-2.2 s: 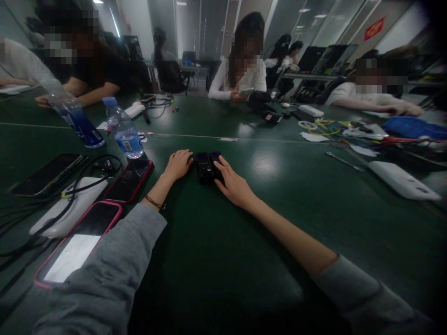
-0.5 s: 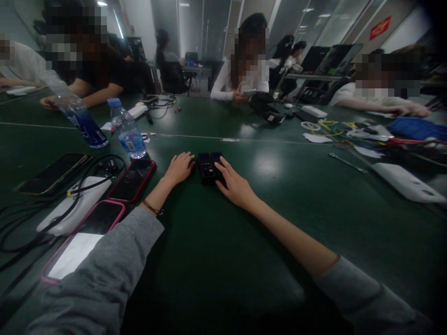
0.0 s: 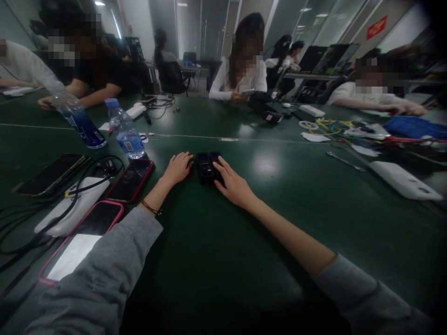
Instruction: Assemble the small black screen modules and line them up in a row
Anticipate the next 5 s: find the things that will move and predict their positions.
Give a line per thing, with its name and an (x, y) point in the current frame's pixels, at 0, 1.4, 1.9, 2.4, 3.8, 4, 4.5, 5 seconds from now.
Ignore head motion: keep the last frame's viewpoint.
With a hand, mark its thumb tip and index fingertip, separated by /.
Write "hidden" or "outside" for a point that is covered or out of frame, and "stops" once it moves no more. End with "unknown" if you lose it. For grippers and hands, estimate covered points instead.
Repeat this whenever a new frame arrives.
black module casing: (217, 164) (216, 163) (216, 164) (219, 163) (246, 161) (262, 164) stops
circuit board with small screen: hidden hidden hidden hidden (221, 164) (221, 164) (232, 163) (231, 163)
right hand: (216, 182)/(212, 163) (215, 182)/(213, 163) (215, 182)/(213, 163) (219, 180)/(216, 161) (238, 164)/(241, 159) (222, 173)/(220, 161) (231, 168)/(231, 159) (228, 170)/(233, 160)

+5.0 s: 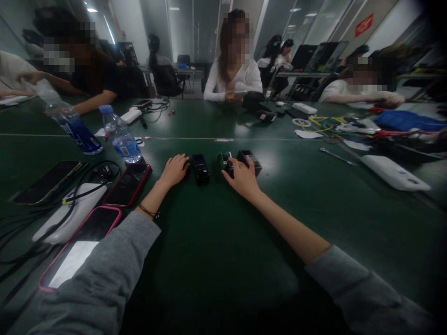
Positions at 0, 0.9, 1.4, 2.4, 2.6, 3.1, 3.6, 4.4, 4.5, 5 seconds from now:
black module casing: (200, 168) (200, 168) (200, 168) (201, 166) (208, 158) (210, 165) stops
circuit board with small screen: (226, 164) (220, 160) (238, 159) stops
right hand: (224, 170)/(228, 160) (223, 174)/(216, 161) (235, 167)/(232, 156) (206, 185)/(196, 172) (216, 178)/(203, 164) (217, 177)/(209, 172) (207, 184)/(201, 175) (214, 173)/(211, 161) (214, 173)/(211, 164) (209, 179)/(206, 169)

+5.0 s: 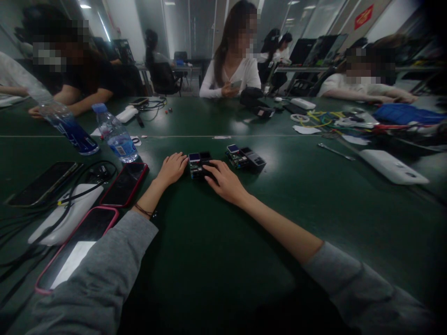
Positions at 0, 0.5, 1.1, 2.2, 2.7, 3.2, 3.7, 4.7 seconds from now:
black module casing: (253, 159) (253, 159) (253, 159) (253, 159) (249, 160) (245, 162) stops
circuit board with small screen: (237, 155) (237, 155) (233, 157) (225, 161) stops
left hand: (186, 159)/(187, 157) (186, 159)/(187, 157) (186, 159)/(187, 157) (186, 159)/(187, 157) (186, 159)/(187, 157) (186, 159)/(186, 156) (186, 158)/(186, 156) (195, 181)/(188, 146)
right hand: (207, 177)/(203, 167) (208, 175)/(205, 164) (228, 165)/(225, 158) (215, 173)/(211, 162) (252, 167)/(252, 155) (244, 171)/(245, 160) stops

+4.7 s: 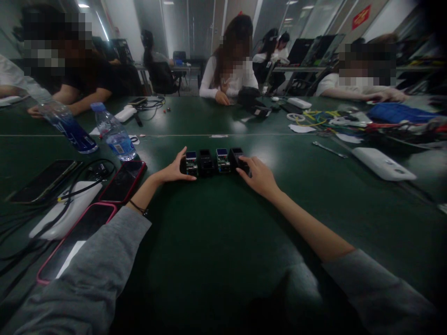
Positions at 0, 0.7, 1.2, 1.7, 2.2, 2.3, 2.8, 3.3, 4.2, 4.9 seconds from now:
left hand: (193, 178)/(185, 145) (184, 157)/(180, 145) (181, 163)/(182, 156) stops
right hand: (239, 168)/(239, 158) (239, 168)/(239, 158) (239, 168)/(239, 158) (233, 175)/(227, 162) (234, 173)/(229, 162) (237, 170)/(232, 158) (236, 169)/(235, 156) (239, 167)/(239, 153) (232, 174)/(227, 158) (227, 172)/(218, 164)

